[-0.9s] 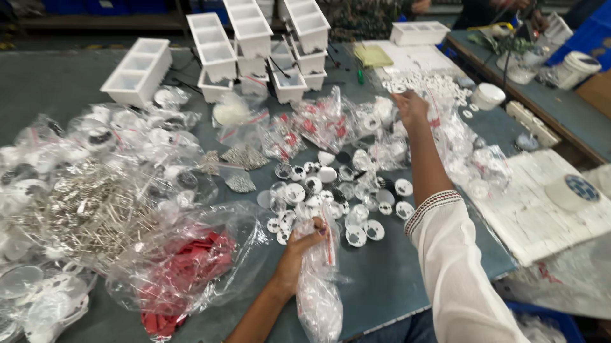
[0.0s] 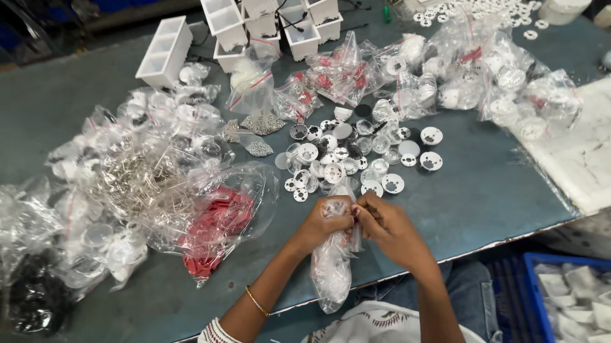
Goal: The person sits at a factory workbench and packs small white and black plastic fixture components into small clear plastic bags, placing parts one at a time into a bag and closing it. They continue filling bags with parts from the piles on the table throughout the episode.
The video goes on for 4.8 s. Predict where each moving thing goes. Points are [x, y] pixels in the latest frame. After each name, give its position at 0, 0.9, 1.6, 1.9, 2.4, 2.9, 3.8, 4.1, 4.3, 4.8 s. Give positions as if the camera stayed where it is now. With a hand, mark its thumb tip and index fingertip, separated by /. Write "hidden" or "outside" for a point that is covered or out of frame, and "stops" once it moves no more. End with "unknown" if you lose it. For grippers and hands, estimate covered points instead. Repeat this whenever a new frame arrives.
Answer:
clear plastic bag of white parts: [330, 273] [298, 265] [298, 249] [300, 263] [275, 274] [290, 262] [304, 257] [305, 257] [307, 257] [316, 254]
clear zip bag for black, white and clear caps: [344, 221] [317, 221] [323, 208] [322, 215] [306, 217] [345, 201] [383, 131] [378, 123] [378, 100] [373, 105]
left hand: [351, 219]/[350, 220] [315, 220]/[311, 221] [291, 199]/[286, 204] [289, 206]/[285, 211] [272, 206]/[273, 213] [279, 198]/[281, 205] [297, 192]/[295, 200] [302, 192]/[300, 199] [306, 193]/[303, 200] [313, 187]/[326, 175]
right hand: [357, 212]/[356, 217] [321, 209]/[322, 220] [357, 216]/[363, 223] [347, 213]/[337, 209] [334, 207]/[310, 207] [381, 184]/[362, 182] [391, 103]/[400, 105] [388, 86]/[397, 86] [397, 73]/[402, 71] [423, 86]/[419, 90]

